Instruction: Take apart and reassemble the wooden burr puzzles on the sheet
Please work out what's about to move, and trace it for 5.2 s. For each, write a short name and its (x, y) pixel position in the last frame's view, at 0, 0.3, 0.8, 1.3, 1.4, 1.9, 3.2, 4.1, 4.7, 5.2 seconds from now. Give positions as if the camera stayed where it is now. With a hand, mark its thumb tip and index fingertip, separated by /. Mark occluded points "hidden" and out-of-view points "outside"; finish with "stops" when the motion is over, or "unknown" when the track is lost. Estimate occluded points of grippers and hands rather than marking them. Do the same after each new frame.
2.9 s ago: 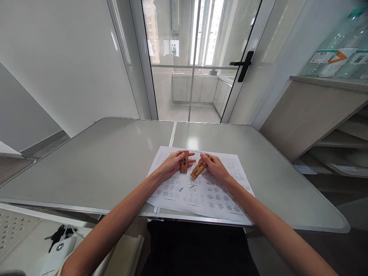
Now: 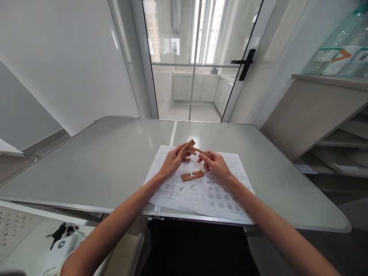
reddish slotted wooden slat: (189, 146) (190, 146) (190, 146) (191, 147) (192, 147) (193, 147) hidden (191, 146) (192, 146) (199, 153)
left hand: (187, 147)/(190, 143) (188, 152)/(192, 143) (189, 157)/(193, 141) unknown
right hand: (201, 155)/(199, 156) (199, 156)/(200, 159) (200, 155)/(201, 158) (199, 156)/(200, 159) (199, 156)/(200, 159) (200, 156)/(200, 159) (200, 156)/(199, 161) stops

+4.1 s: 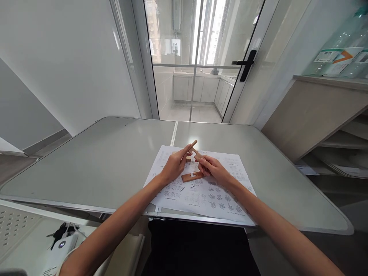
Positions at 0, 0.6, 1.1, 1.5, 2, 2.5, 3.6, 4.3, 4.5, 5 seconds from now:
reddish slotted wooden slat: (193, 176) (193, 176) (193, 176) (193, 176) (193, 176) (193, 176) (193, 163) (195, 156) stops
reddish slotted wooden slat: (191, 146) (193, 147) (199, 153) (198, 153) (198, 154) (206, 147) (208, 146) (204, 149) stops
reddish slotted wooden slat: (197, 153) (197, 155) (195, 150) (195, 149) (194, 150) (204, 144) (206, 143) (201, 145) stops
left hand: (187, 156)/(192, 143) (188, 157)/(195, 144) (194, 162)/(202, 151) (193, 160)/(196, 154) (193, 160)/(195, 156) (195, 161)/(194, 155) (196, 157)/(191, 160) (189, 148)/(189, 153) stops
right hand: (200, 158)/(197, 164) (200, 161)/(198, 166) (200, 158)/(198, 164) (199, 158)/(196, 162) (198, 159)/(196, 164) (206, 152)/(203, 155) (207, 151)/(204, 153) (204, 155)/(201, 158) (203, 156)/(200, 159) (202, 159)/(199, 159)

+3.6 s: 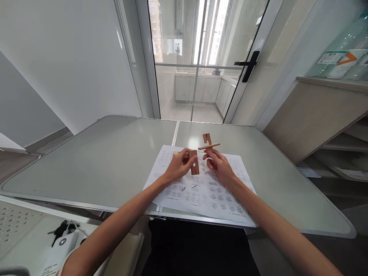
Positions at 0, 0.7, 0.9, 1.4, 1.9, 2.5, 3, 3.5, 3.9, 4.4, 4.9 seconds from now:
reddish slotted wooden slat: (194, 163) (197, 156) (197, 156) (197, 154) (196, 157) (198, 159) (199, 164) (198, 166) (202, 159) (216, 146) (200, 156)
reddish slotted wooden slat: (209, 146) (206, 149) (206, 150) (207, 152) (207, 155) (206, 158) (202, 163) (201, 165) (201, 159) (216, 146) (200, 156)
reddish slotted wooden slat: (208, 143) (203, 146) (202, 146) (203, 146) (205, 149) (204, 152) (202, 156) (201, 160) (201, 154) (216, 146) (201, 154)
left hand: (198, 157)/(193, 159) (191, 148)/(190, 152) (191, 148)/(190, 154) (189, 146)/(190, 154) (192, 148)/(194, 154) (195, 150)/(199, 153) (198, 157)/(198, 162) (197, 157)/(194, 163) (195, 155)/(197, 157) (190, 148)/(194, 149) (199, 163)/(195, 145)
right hand: (209, 151)/(206, 153) (205, 155)/(202, 158) (205, 156)/(202, 159) (203, 159)/(200, 159) (202, 161)/(198, 163) (201, 164)/(196, 170) (198, 169)/(195, 174) (196, 172)/(191, 176) (197, 168)/(194, 171) (213, 148)/(210, 152) (205, 162)/(213, 172)

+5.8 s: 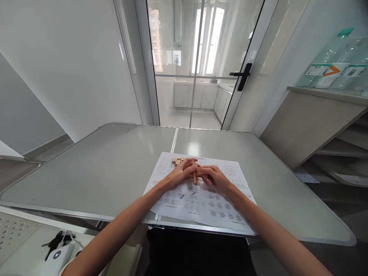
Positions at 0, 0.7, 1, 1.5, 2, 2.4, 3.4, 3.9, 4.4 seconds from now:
reddish slotted wooden slat: (195, 174) (205, 156) (219, 153) (229, 156) stops
reddish slotted wooden slat: (195, 174) (205, 156) (219, 153) (229, 156) stops
reddish slotted wooden slat: (195, 174) (205, 156) (219, 153) (229, 156) stops
pale notched wooden block: hidden hidden hidden hidden (186, 163) (186, 163) (196, 178) (200, 181) (201, 188)
pale notched wooden block: (176, 162) (176, 162) (176, 162) (176, 162) (176, 162) (183, 164) (191, 180) (190, 181) (189, 188)
pale notched wooden block: (179, 161) (179, 161) (179, 161) (179, 161) (179, 161) (185, 165) (193, 181) (195, 180) (197, 186)
left hand: (197, 165)/(199, 161) (193, 161)/(191, 153) (194, 161)/(193, 156) (194, 167)/(195, 162) (190, 169)/(186, 155) (185, 169)/(184, 156) (200, 187)/(198, 169) (199, 194)/(202, 168) (196, 200)/(197, 177)
right hand: (201, 169)/(208, 180) (211, 157)/(212, 165) (220, 155)/(222, 157) (227, 154)/(230, 157) (226, 153)/(228, 159) (213, 157)/(217, 163) (198, 168)/(200, 172) (198, 165)/(199, 172) (199, 202)/(194, 179)

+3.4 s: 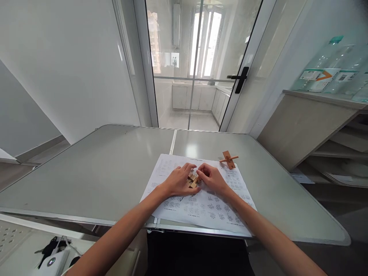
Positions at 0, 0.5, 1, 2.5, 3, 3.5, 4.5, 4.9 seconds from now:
pale notched wooden block: (195, 180) (199, 183) (201, 190) (206, 196) (198, 202) (194, 201) (196, 200) (200, 202)
pale notched wooden block: (190, 182) (189, 183) (188, 191) (192, 203) (191, 198) (184, 201) (178, 194) (180, 194)
pale notched wooden block: (193, 184) (195, 183) (197, 189) (201, 205) (200, 205) (200, 207) (192, 206) (200, 204)
left hand: (199, 189)/(198, 171) (199, 196)/(201, 170) (196, 203)/(197, 180) (191, 217)/(193, 192) (193, 216)/(192, 192) (190, 204)/(193, 206) (177, 189)/(179, 190) (174, 187)/(178, 195)
right hand: (197, 171)/(199, 174) (197, 167)/(198, 174) (198, 204)/(193, 181) (209, 201)/(202, 201) (205, 207)/(202, 202) (198, 202)/(191, 200) (190, 221)/(188, 197) (195, 216)/(197, 194)

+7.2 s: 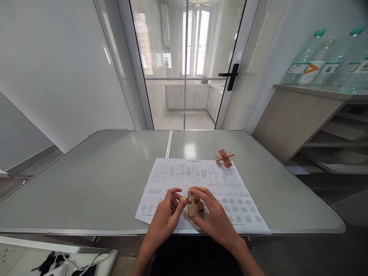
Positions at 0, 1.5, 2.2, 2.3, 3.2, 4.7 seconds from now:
pale notched wooden block: (198, 204) (190, 208) hidden hidden (192, 206) (200, 200)
pale notched wooden block: (191, 205) (188, 205) (186, 209) (186, 209) (186, 207) (177, 201)
left hand: (185, 200)/(183, 193) (189, 208)/(186, 195) (188, 205)/(184, 196) (188, 205)/(184, 196) (187, 204)/(183, 195) (175, 200)/(177, 195)
right hand: (195, 212)/(189, 192) (193, 213)/(185, 198) (192, 213)/(180, 199) (192, 213)/(180, 199) (189, 216)/(182, 197) (198, 201)/(197, 189)

